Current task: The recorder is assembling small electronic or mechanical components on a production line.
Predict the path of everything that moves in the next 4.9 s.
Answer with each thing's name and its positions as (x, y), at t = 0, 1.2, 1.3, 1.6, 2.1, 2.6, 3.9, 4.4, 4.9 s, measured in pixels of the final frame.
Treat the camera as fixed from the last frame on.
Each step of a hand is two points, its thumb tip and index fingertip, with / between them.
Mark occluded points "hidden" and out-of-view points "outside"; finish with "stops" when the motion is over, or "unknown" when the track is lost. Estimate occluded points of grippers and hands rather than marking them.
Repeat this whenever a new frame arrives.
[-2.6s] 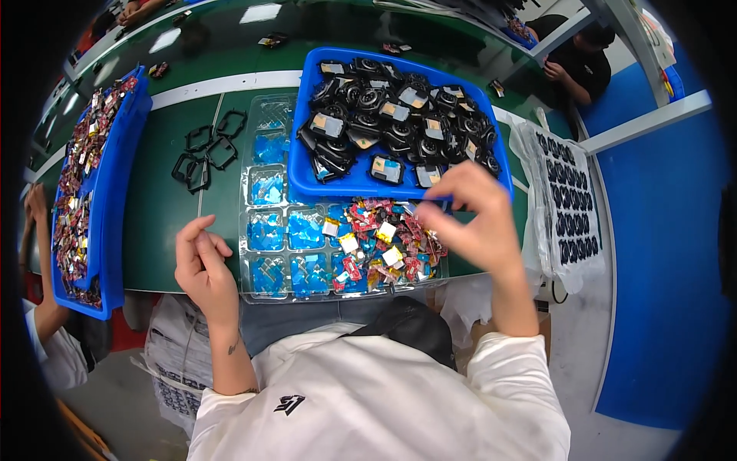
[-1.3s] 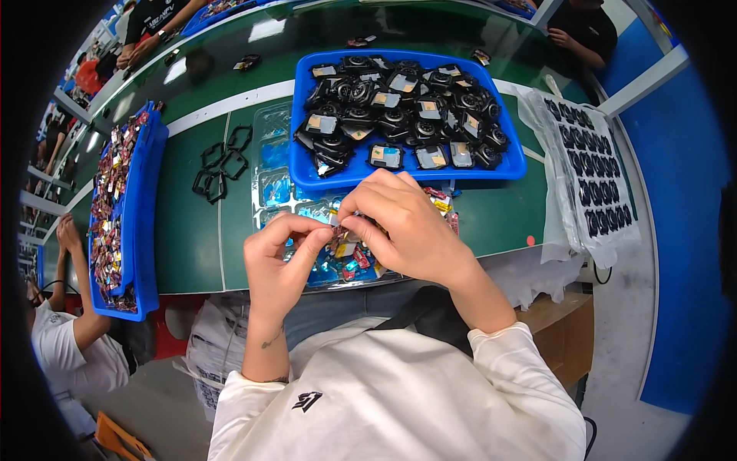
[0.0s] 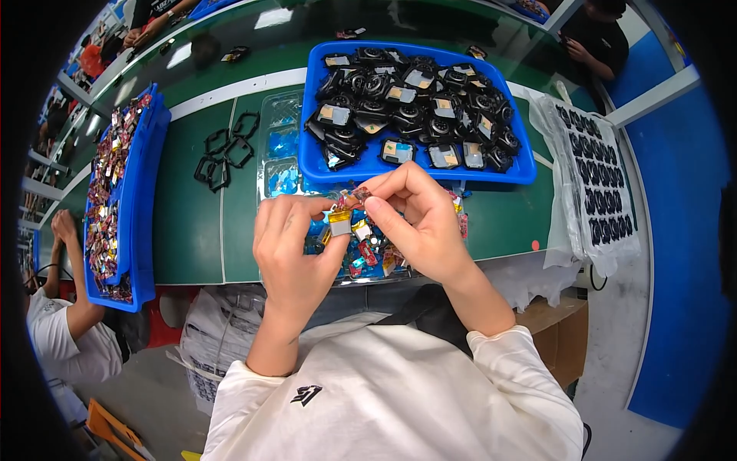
red circuit board with battery: (350, 205) (371, 206) (371, 207) (373, 207) (374, 203) (377, 195) (348, 263) (309, 244) (308, 255)
red circuit board with battery: hidden (347, 226) (348, 227) (350, 228) (348, 223) (311, 193) stops
left hand: (332, 222)/(326, 207) (335, 239)/(314, 210) (335, 240)/(314, 211) (335, 238)/(317, 221) (336, 236)/(315, 225) (310, 214)/(306, 208) (372, 271)/(366, 266) (329, 243)/(326, 241) (328, 253)/(326, 254)
right hand: (371, 201)/(373, 198) (389, 193)/(385, 186) (390, 193)/(385, 185) (365, 242)/(379, 166) (369, 223)/(372, 178) (378, 211)/(387, 169) (390, 271)/(396, 269) (393, 233)/(397, 226) (418, 120)/(429, 110)

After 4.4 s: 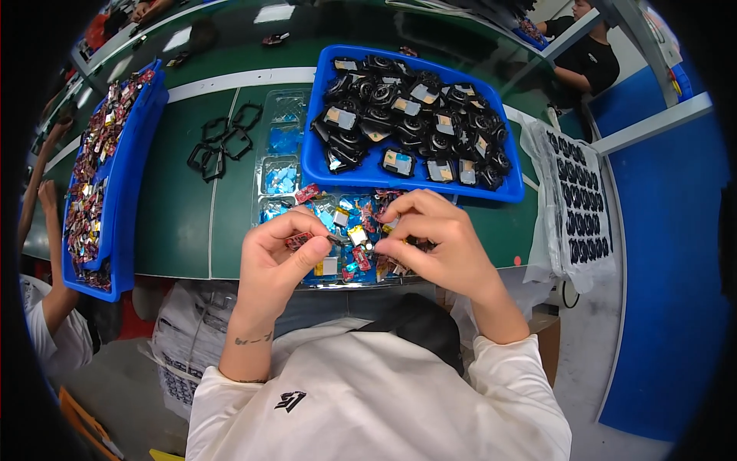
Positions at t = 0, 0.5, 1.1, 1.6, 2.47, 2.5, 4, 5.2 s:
red circuit board with battery: (309, 244) (303, 261) (338, 229) (340, 240) (376, 245) (374, 245) (447, 68) (438, 56)
red circuit board with battery: (306, 194) (306, 194) (306, 194) (306, 194) (306, 194) (306, 194) (306, 194) (344, 226)
black watch case: hidden (418, 132) (376, 215) (380, 225) (396, 234) (395, 234) (451, 70) (438, 57)
left hand: (330, 245)/(326, 243) (329, 255)/(326, 256) (359, 225)/(355, 220) (354, 229)/(351, 226) (352, 252)/(345, 249) (352, 252)/(345, 249) (226, 231)/(229, 247) (334, 233)/(331, 231)
right hand: (390, 239)/(394, 233) (420, 134)/(431, 125) (376, 229)/(370, 200) (370, 231)/(365, 206) (381, 227)/(376, 206) (381, 228)/(376, 207) (452, 68)/(456, 70) (352, 246)/(349, 238)

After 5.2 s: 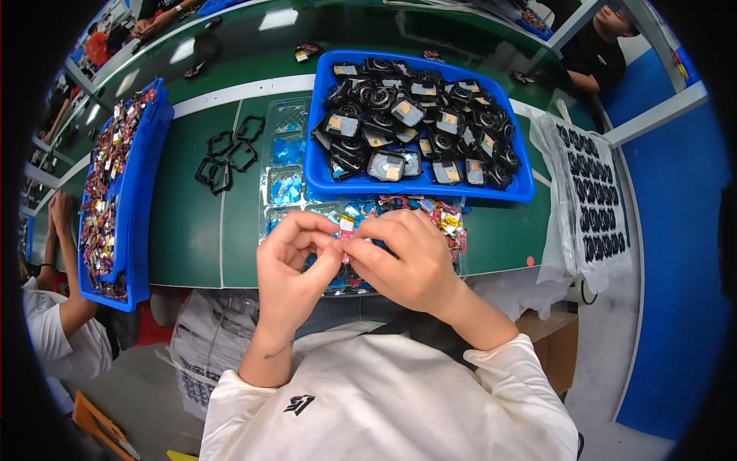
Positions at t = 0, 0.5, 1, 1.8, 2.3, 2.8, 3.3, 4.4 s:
red circuit board with battery: (347, 234) (372, 262) (373, 245) (364, 229) (346, 258) (321, 252) (301, 260) (333, 243)
black watch case: (386, 166) (386, 166) (386, 166) (386, 166) (386, 166) (386, 166) (387, 166) (372, 222)
left hand: (338, 242)/(334, 239) (353, 264)/(357, 258) (365, 272)/(356, 264) (348, 238)/(336, 235) (371, 258)/(368, 250) (343, 256)/(342, 254) (339, 253)/(334, 254) (355, 225)/(350, 223)
right hand: (358, 253)/(352, 246) (377, 266)/(378, 259) (381, 245)/(389, 238) (381, 225)/(377, 210) (390, 243)/(390, 255) (396, 213)/(391, 199) (405, 165)/(417, 153) (377, 230)/(368, 206)

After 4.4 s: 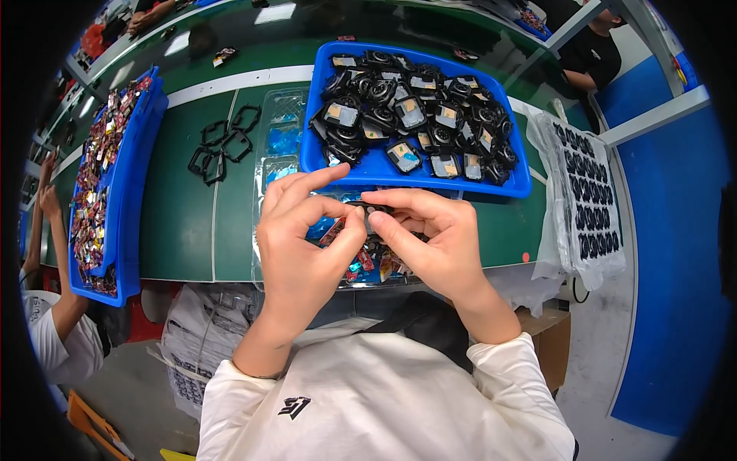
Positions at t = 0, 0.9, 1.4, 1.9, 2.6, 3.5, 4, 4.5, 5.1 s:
red circuit board with battery: (335, 232) (361, 228) (383, 208) (525, 77) hidden (519, 80) stops
red circuit board with battery: hidden hidden hidden hidden hidden (382, 208) (382, 225) (368, 218) (394, 226)
black watch case: (373, 212) (377, 222) (389, 205) (528, 76) hidden (519, 80) stops
left hand: (354, 216)/(349, 213) (357, 238)/(355, 232) (333, 239)/(319, 234) (226, 220)/(232, 232) (235, 214)/(238, 213) (287, 229)/(291, 236) (375, 231)/(369, 220) (375, 230)/(368, 216) (352, 236)/(354, 204)
right hand: (376, 221)/(368, 197) (377, 224)/(383, 210) (402, 202)/(394, 190) (533, 75)/(535, 77) (509, 70)/(509, 66) (413, 215)/(407, 196) (398, 225)/(392, 206) (396, 225)/(391, 207) (408, 219)/(403, 200)

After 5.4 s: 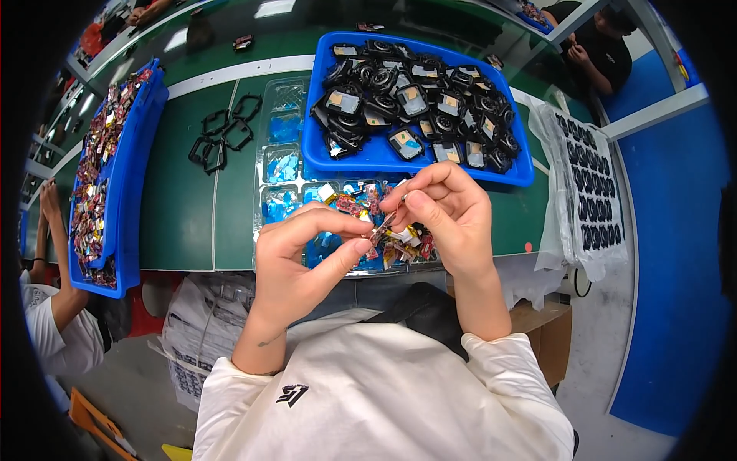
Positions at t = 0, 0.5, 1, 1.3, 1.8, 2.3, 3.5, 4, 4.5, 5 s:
red circuit board with battery: (383, 226) (371, 233) (348, 242) (325, 237) (325, 239) (355, 219) (375, 236) (373, 249) hidden hidden
black watch case: (405, 144) (405, 144) (405, 144) (407, 145) (431, 139) (412, 140) (376, 179) (381, 177) (388, 172) (380, 178)
left hand: (366, 245)/(364, 224) (360, 241)/(351, 231) (368, 242)/(362, 238) (352, 236)/(346, 232) (348, 239)/(344, 237) (364, 234)/(360, 230) (376, 234)/(375, 232) (386, 246)/(379, 242) (380, 246)/(379, 245) (374, 237)/(374, 231)
right hand: (406, 207)/(409, 188) (383, 232)/(386, 211) (383, 226)/(385, 209) (408, 136)/(417, 121) (433, 132)/(437, 126) (428, 141)/(438, 127) (398, 186)/(396, 168) (403, 180)/(403, 159) (405, 174)/(409, 151) (399, 184)/(398, 162)

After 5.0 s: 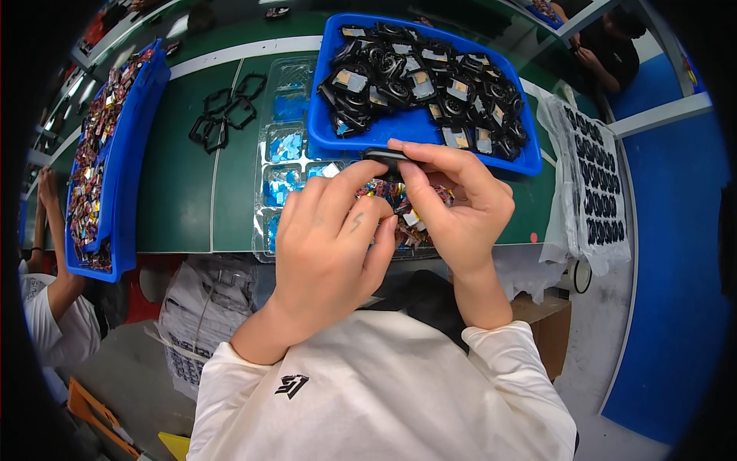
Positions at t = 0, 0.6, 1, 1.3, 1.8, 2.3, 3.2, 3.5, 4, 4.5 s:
red circuit board with battery: hidden hidden (350, 215) (336, 212) (338, 207) (373, 192) (387, 203) (381, 202) (496, 43) hidden
black watch case: (387, 159) (374, 170) (383, 172) (381, 191) (379, 191) (389, 189) (400, 199) (396, 199) (499, 42) hidden
left hand: (379, 220)/(379, 213) (384, 225)/(377, 218) (367, 210)/(360, 207) (363, 198)/(358, 196) (364, 194)/(357, 191) (361, 203)/(355, 197) (376, 213)/(371, 204) (371, 212)/(344, 214) (224, 202)/(233, 229) (236, 183)/(238, 195)
right hand: (407, 165)/(407, 142) (397, 168)/(395, 151) (398, 171)/(397, 143) (389, 198)/(386, 163) (387, 197)/(382, 169) (397, 185)/(402, 167) (401, 206)/(408, 187) (405, 197)/(407, 168) (500, 35)/(504, 37) (487, 30)/(489, 30)

